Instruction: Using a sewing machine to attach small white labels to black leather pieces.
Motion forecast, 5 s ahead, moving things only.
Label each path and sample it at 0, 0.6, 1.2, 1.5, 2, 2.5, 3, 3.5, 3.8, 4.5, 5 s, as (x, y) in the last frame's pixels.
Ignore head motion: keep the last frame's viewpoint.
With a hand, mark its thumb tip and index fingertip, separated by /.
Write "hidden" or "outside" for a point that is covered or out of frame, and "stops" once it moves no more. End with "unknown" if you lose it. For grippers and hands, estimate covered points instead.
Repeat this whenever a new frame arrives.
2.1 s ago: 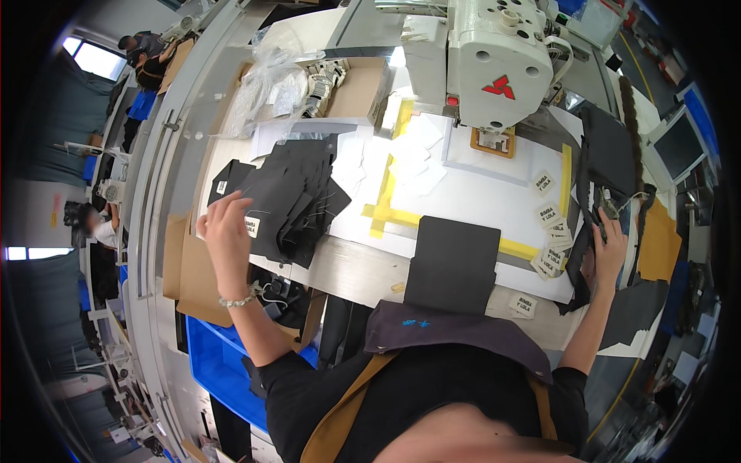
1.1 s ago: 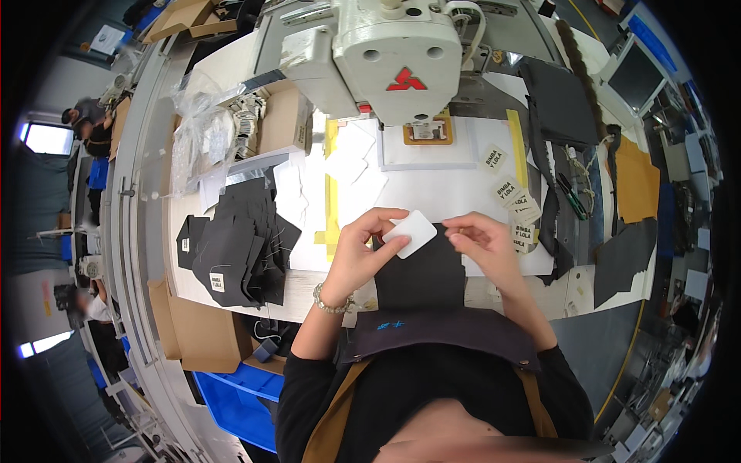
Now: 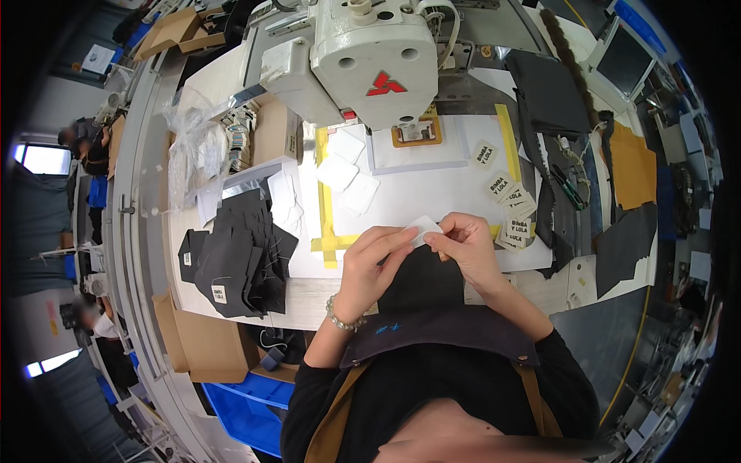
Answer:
white square backing patch: (424, 229) (443, 220) (430, 178) (432, 160) (419, 142) (416, 134) stops
left hand: (408, 246)/(414, 227) (317, 179)/(317, 171) (414, 186)/(417, 178) (417, 181)/(427, 165) (421, 187)/(420, 150) (432, 191)/(423, 151) (434, 191)/(424, 151) (444, 175)/(427, 128) (444, 175)/(427, 130) (428, 158)/(422, 134) (424, 229)/(427, 205)
right hand: (426, 237)/(433, 242) (447, 235)/(445, 229) (446, 177)/(444, 172) (448, 166)/(447, 159) (436, 186)/(436, 156) (436, 180)/(432, 151) (434, 183)/(432, 153) (432, 182)/(427, 153) (431, 184)/(428, 157) (504, 266)/(510, 249) (508, 300)/(503, 280)

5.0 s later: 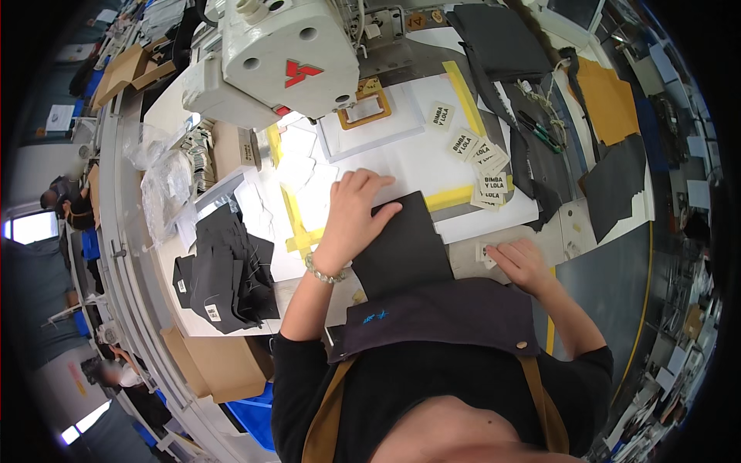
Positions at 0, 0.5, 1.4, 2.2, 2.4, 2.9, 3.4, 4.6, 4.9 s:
black leather piece: (401, 245) (402, 244) (406, 243) (405, 242) (403, 241) (398, 252) (442, 118) (442, 124) (443, 125)
white printed brand label: (486, 255) (475, 158) hidden hidden hidden hidden hidden hidden hidden
left hand: (394, 206)/(390, 181) (398, 219)/(399, 197) (396, 225)/(400, 205) (396, 223)/(399, 215) (395, 222)/(395, 219) (393, 222)/(401, 216) (452, 166)/(455, 124) (390, 152)/(380, 104) (386, 149)/(387, 106)
right hand: (501, 261)/(490, 242) (483, 175)/(469, 160) (440, 217)/(428, 204) (438, 213)/(433, 208) (446, 212)/(441, 205) (436, 269)/(419, 274) (470, 130)/(463, 96) (474, 151)/(472, 95) (476, 154)/(473, 98)

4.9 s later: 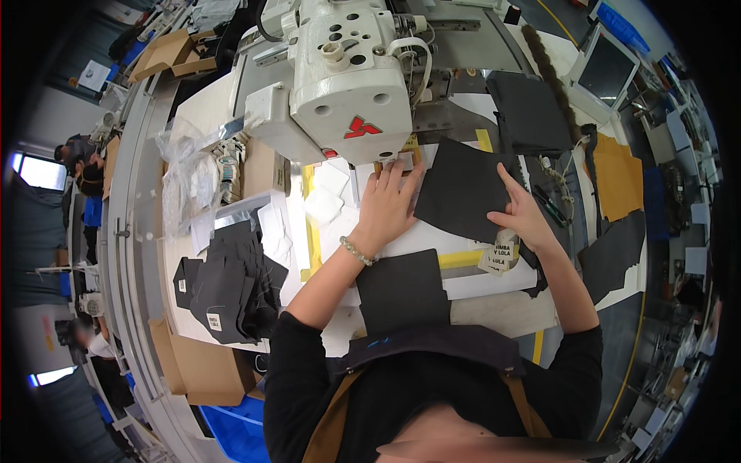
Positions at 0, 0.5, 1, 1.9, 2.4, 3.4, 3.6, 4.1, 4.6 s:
black leather piece: (465, 189) (461, 182) (414, 171) (398, 165) stops
left hand: (410, 202)/(419, 164) (416, 219)/(422, 213) (382, 209)/(388, 200) (375, 205)/(373, 188) (374, 212)/(364, 192) (371, 212)/(365, 196) (371, 213)/(365, 198) (371, 213)/(364, 202) (372, 217)/(371, 195)
right hand: (490, 221)/(496, 167) (488, 211)/(495, 156) (451, 190)/(454, 135) (441, 204)/(428, 183) (450, 198)/(442, 185) (448, 202)/(435, 189) (451, 201)/(438, 189) (453, 196)/(442, 180) (453, 202)/(441, 186)

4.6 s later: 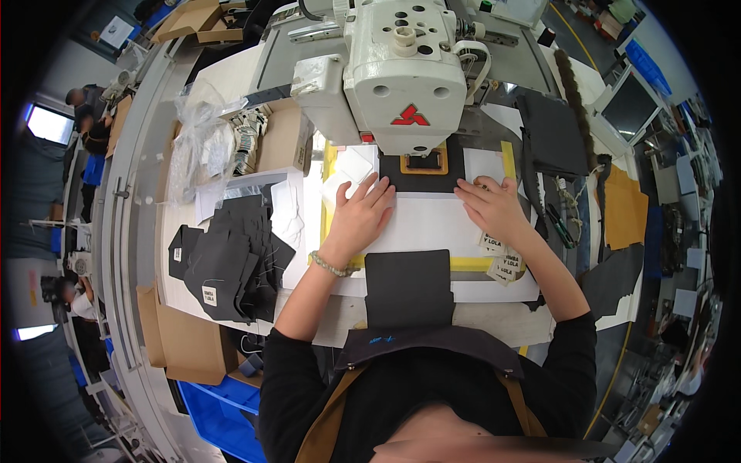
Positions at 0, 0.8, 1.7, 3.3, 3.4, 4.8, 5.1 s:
white printed brand label: hidden (485, 190) (473, 188) (421, 160) stops
left hand: (388, 209)/(391, 187) (387, 211)/(388, 188) (401, 215)/(413, 195) (430, 201)/(422, 166) (432, 201)/(423, 165) (401, 214)/(395, 184) (401, 212)/(396, 184)
right hand: (469, 207)/(460, 189) (488, 209)/(487, 181) (475, 198)/(474, 192) (439, 181)/(434, 171) (440, 183)/(435, 172) (438, 188)/(422, 166) (439, 187)/(422, 168)

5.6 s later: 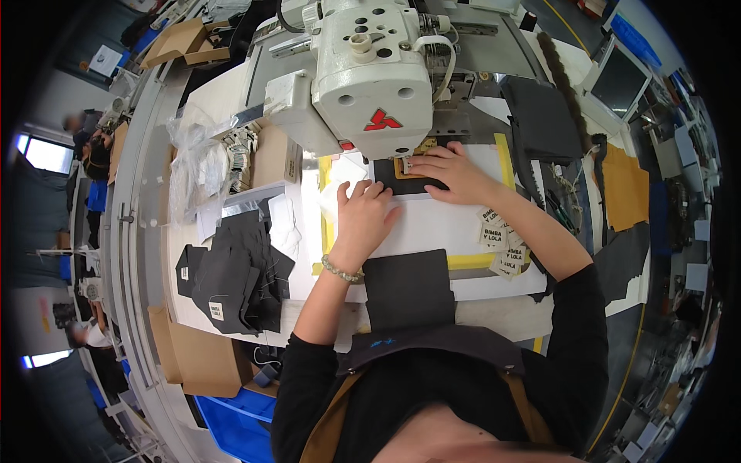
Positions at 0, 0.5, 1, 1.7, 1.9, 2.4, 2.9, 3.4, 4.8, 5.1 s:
white printed brand label: (412, 166) (406, 158) (411, 153) (399, 167) (400, 168) (402, 169) (395, 169) hidden (410, 160) (412, 160)
left hand: (394, 210)/(387, 192) (391, 200)/(384, 179) (386, 201)/(381, 180) (382, 191)/(390, 172) (386, 189)/(401, 175) (384, 185)/(396, 174) (382, 185)/(398, 175) (367, 173)/(383, 163) (386, 188)/(389, 186) (386, 185)/(391, 182)
right hand: (429, 189)/(411, 170) (426, 175)/(412, 157) (439, 185)/(426, 167) (422, 201)/(416, 184) (422, 200)/(416, 182) (420, 197)/(416, 180) (423, 194)/(428, 183) (419, 175)/(427, 169) (443, 188)/(447, 175) (441, 187)/(442, 171)

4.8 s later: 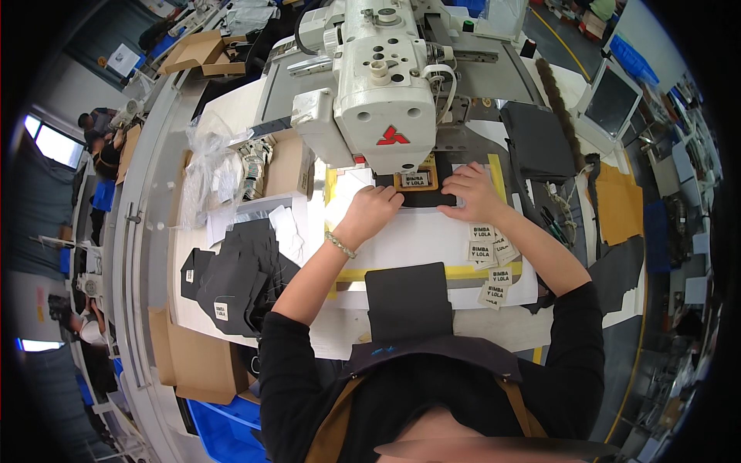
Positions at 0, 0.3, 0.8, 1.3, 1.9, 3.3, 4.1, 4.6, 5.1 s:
black leather piece: (417, 183) (416, 183) (416, 184) (429, 211) (409, 270) (407, 274) (406, 265) (263, 212) (228, 294)
white printed brand label: (415, 179) (417, 179) (417, 181) (436, 224) (425, 271) (429, 275) hidden hidden (218, 310)
dark thread snips: (555, 225) (555, 225) (555, 225) (555, 225) (553, 226) (436, 213) (498, 198) (555, 202) (550, 200)
left hand: (392, 204)/(394, 203) (392, 201)/(397, 198) (396, 210)/(399, 206) (412, 256)/(420, 250) (428, 304)/(439, 300) (442, 312)/(455, 305) (398, 261)/(397, 230) (220, 237)/(220, 211) (200, 333)/(200, 325)
right hand: (444, 207)/(449, 194) (443, 206)/(444, 190) (457, 201)/(448, 190) (482, 241)/(472, 227) (551, 230)/(559, 218) (449, 215)/(424, 205) (501, 207)/(493, 183) (560, 208)/(562, 190) (555, 211)/(556, 193)

